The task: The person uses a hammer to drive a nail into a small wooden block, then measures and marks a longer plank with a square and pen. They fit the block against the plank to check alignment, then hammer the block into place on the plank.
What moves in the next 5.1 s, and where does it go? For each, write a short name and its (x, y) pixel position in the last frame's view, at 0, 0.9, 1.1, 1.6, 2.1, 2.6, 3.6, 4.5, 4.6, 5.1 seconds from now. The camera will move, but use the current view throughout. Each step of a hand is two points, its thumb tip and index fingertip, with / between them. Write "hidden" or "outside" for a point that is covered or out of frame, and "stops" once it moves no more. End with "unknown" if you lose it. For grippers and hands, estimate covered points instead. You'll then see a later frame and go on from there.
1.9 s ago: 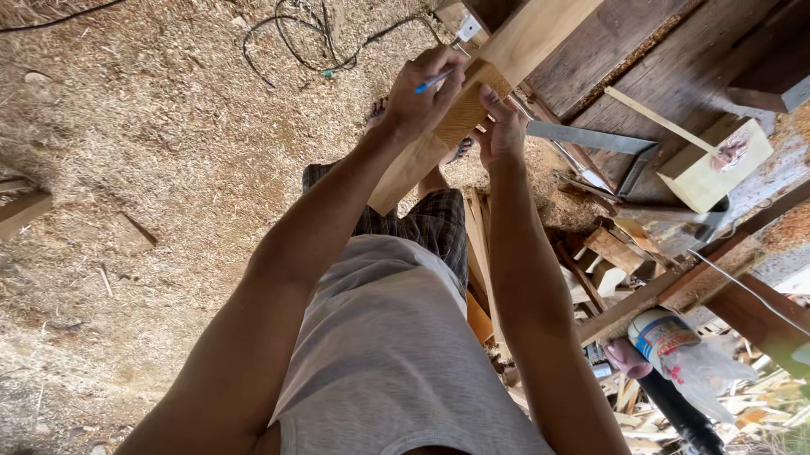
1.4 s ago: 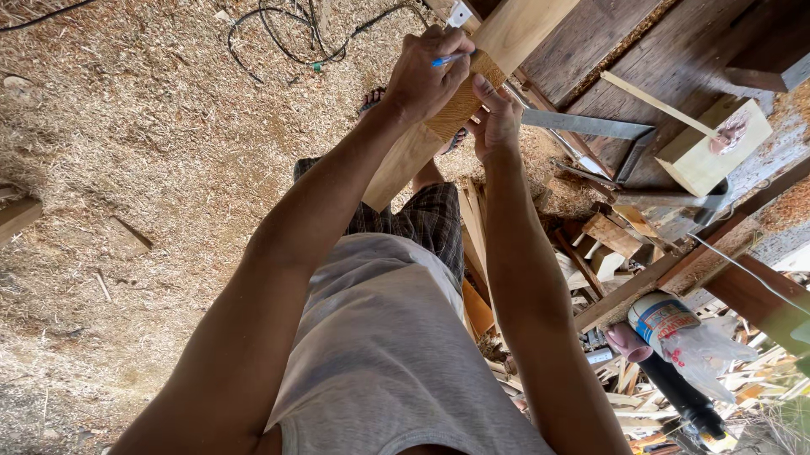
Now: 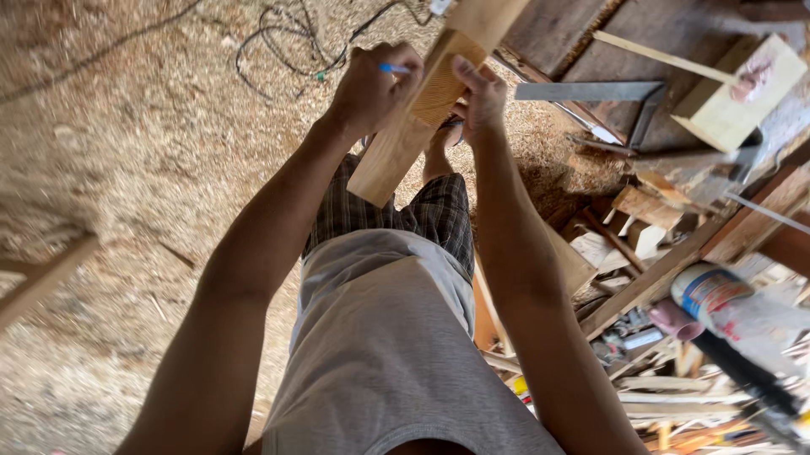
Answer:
long wooden plank: (487, 20) outside outside outside (436, 22) (443, 31) (449, 37) outside outside outside
small wooden block: (447, 80) (448, 74) (448, 68) (425, 80) (394, 95) (397, 94) (401, 95) (412, 50) (413, 54) (420, 42)
blue pen: (396, 70) (464, 0) outside (453, 142) (433, 126) (414, 163) (399, 175) (316, 168) (316, 171) (308, 146)
left hand: (421, 65)/(419, 71) (460, 9)/(454, 24) (459, 8)/(450, 17) (442, 149)/(445, 130) (437, 123)/(433, 108) (418, 159)/(413, 144) (404, 169)/(399, 156) (337, 162)/(328, 151) (338, 161)/(330, 150) (326, 145)/(319, 134)
right hand: (457, 60)/(460, 57) (441, 58)/(442, 52) (441, 54)/(442, 49) (418, 69)/(419, 70) (400, 75)/(411, 73) (407, 69)/(439, 66) (413, 62)/(440, 62) (417, 25)/(428, 27) (421, 25)/(428, 25) (427, 30)/(429, 37)

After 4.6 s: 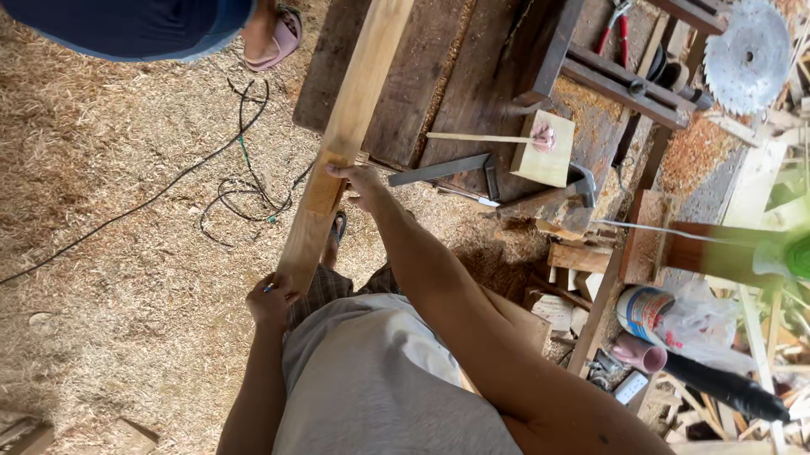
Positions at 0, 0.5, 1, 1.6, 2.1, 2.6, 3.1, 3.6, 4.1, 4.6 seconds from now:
long wooden plank: (358, 91) (390, 72) (424, 58) (400, 91) (412, 90) stops
small wooden block: (324, 183) (328, 176) (348, 165) (361, 140) (379, 143) (379, 143) (379, 143) (379, 143) (382, 124) (480, 100)
blue pen: (268, 287) (256, 273) (264, 246) (281, 229) (224, 235) (436, 156) (435, 153) (446, 163) (443, 148) (443, 148)
left hand: (288, 275)/(281, 269) (276, 265)/(270, 258) (286, 241)/(282, 234) (299, 224)/(292, 219) (280, 239)/(240, 221) (434, 209)/(465, 169) (459, 166)/(457, 162) (455, 174)/(451, 164) (383, 147)/(361, 118) (468, 126)/(467, 93)
right hand: (327, 165)/(337, 166) (334, 168)/(341, 173) (358, 148)/(368, 155) (378, 122)/(390, 147) (453, 270)/(449, 273) (467, 319)/(466, 321) (526, 307)/(519, 306) (506, 301)/(500, 303) (508, 289)/(504, 291) (531, 263)/(527, 263)

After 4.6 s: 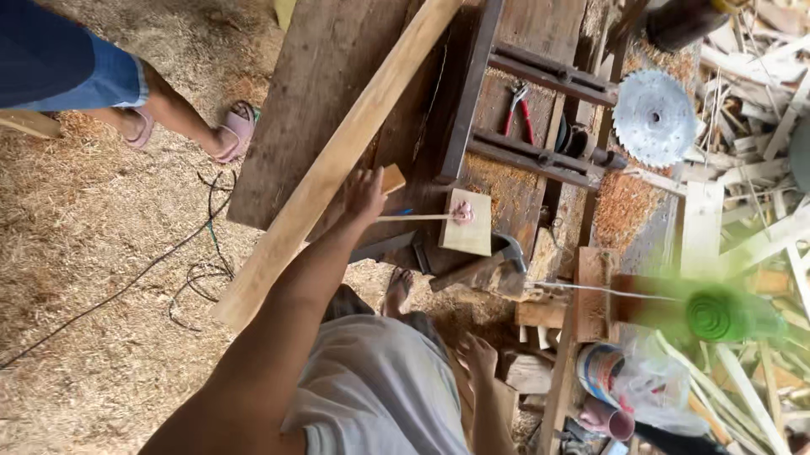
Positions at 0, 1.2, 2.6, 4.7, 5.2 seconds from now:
long wooden plank: (352, 139) (352, 139) (258, 291) hidden (277, 281)
small wooden block: (387, 181) (341, 217) stops
claw hammer: (483, 264) (475, 299) (241, 284) (231, 319) (210, 321)
left hand: (384, 203)/(378, 175) (264, 348)/(261, 337) (257, 290)/(251, 292) (251, 308)/(241, 314) (234, 309)/(227, 312)
right hand: (467, 333)/(465, 332) (434, 312)/(442, 314) (279, 272)/(273, 248) unknown

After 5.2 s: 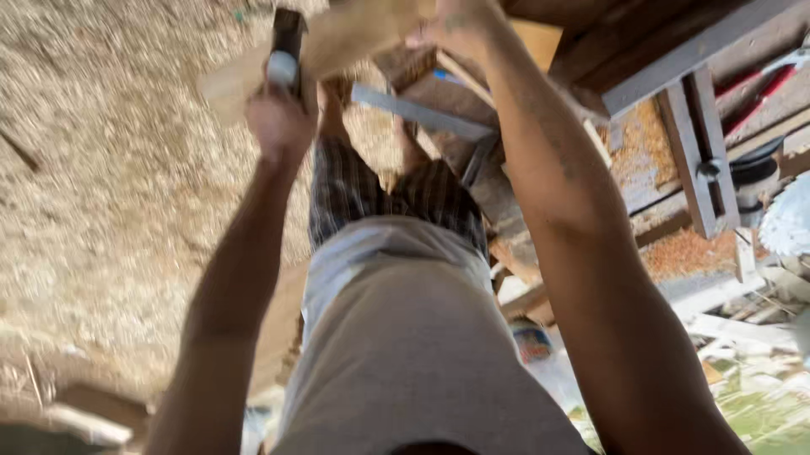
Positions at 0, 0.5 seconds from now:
long wooden plank: (361, 28) (359, 2)
claw hammer: (286, 63) (316, 30)
left hand: (313, 53)/(294, 43) (333, 68)/(306, 55)
right hand: (420, 38)/(430, 9) (420, 23)/outside

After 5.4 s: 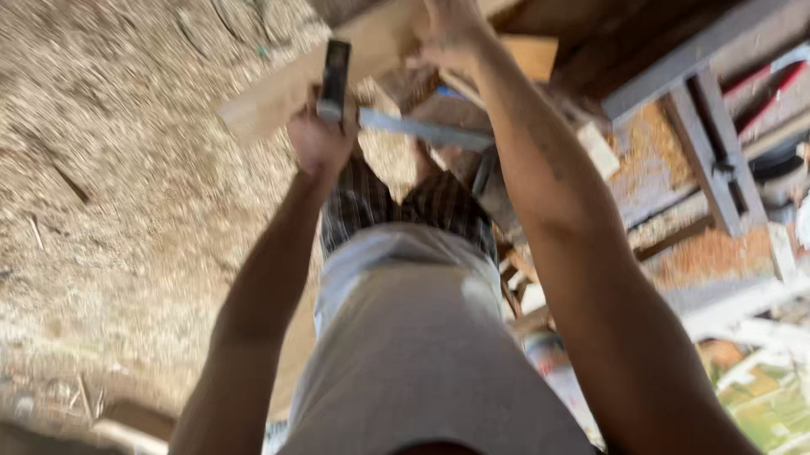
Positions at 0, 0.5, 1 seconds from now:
long wooden plank: (377, 38) (379, 35) (381, 9)
claw hammer: (332, 91) (320, 80) (347, 61)
left hand: (354, 81)/(334, 72) (348, 69)/(323, 57) (362, 66)/(348, 61)
right hand: (410, 46)/(421, 4) (413, 49)/outside (404, 50)/outside

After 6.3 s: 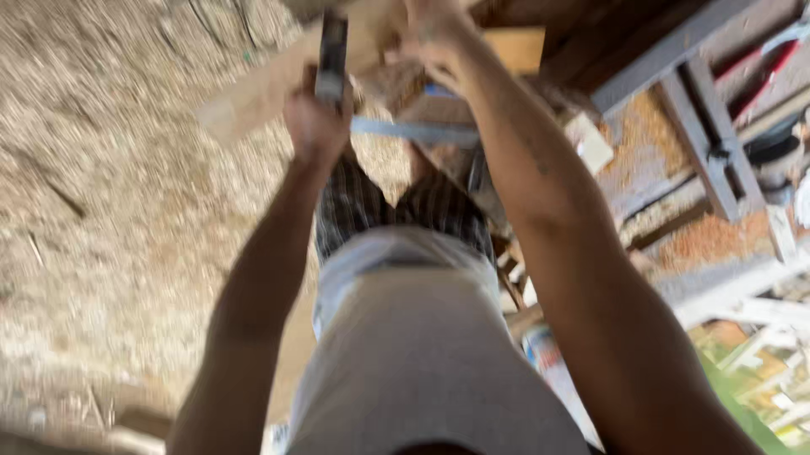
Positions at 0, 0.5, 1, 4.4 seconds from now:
long wooden plank: (370, 28) (320, 22) (288, 9) (240, 32)
claw hammer: (329, 70) (352, 43) outside outside
left hand: (350, 58)/(336, 56) (367, 62)/(348, 54) (360, 27)/(345, 20) (332, 29)/(324, 14)
right hand: (395, 55)/(402, 4) (391, 53)/outside (393, 46)/outside (375, 41)/(395, 4)

